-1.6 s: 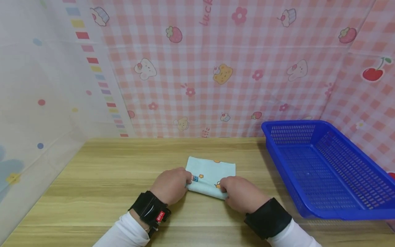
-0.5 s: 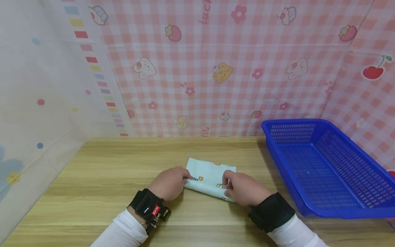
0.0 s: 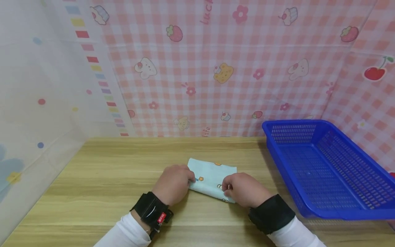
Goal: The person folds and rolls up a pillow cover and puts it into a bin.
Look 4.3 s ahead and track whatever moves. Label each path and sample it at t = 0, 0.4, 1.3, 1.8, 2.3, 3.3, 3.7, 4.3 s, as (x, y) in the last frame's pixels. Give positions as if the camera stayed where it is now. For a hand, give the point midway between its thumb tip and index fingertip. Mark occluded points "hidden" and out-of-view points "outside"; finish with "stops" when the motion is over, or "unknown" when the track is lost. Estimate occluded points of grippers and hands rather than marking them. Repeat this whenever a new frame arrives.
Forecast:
right hand: (223, 190) (222, 192) (221, 192) (221, 189) (223, 191) (225, 188) (224, 186) (226, 182)

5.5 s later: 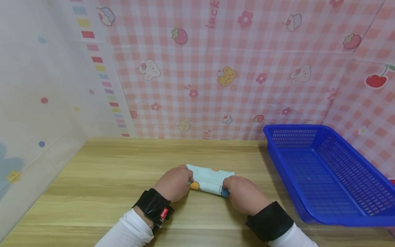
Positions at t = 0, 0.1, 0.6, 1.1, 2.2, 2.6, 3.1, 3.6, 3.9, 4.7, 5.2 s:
left hand: (189, 182) (189, 181) (190, 179) (190, 177) (190, 175) (188, 176) stops
right hand: (226, 191) (226, 190) (225, 186) (226, 184) (226, 181) (226, 181) (226, 188) (227, 186) stops

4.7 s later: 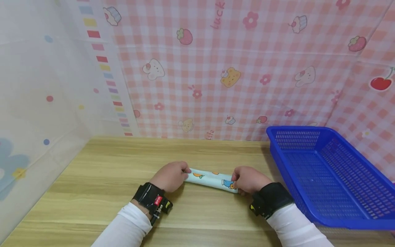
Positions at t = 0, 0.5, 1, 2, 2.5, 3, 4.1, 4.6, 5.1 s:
right hand: (232, 184) (230, 185) (231, 187) (229, 180) (229, 180) (226, 184) (227, 178) (228, 175) (227, 178)

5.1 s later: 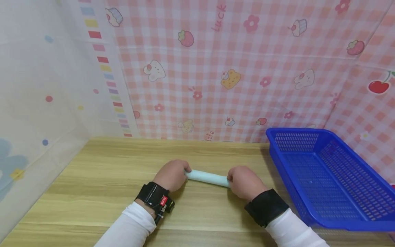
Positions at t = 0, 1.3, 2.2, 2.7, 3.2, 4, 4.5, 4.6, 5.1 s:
right hand: (227, 179) (227, 177) (227, 176) (228, 175) (223, 175) (209, 175) (201, 172) stops

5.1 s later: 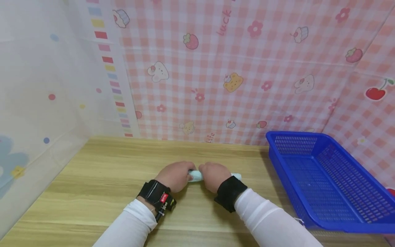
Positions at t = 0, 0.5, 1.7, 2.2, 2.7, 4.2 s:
light blue patterned pillow cover: (213, 176) (214, 175) (217, 179) (217, 174) (225, 160) (315, 157)
left hand: (194, 172) (195, 166) (179, 158) (176, 158) (177, 159) (174, 162)
right hand: (204, 175) (206, 174) (209, 179) (209, 176) (217, 163) (301, 162)

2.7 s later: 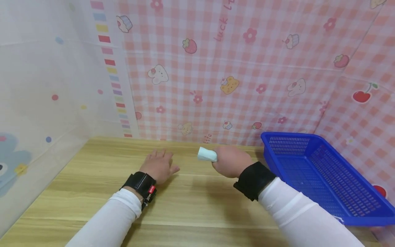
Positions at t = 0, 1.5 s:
light blue patterned pillow cover: (222, 158) (307, 155)
right hand: (214, 161) (294, 160)

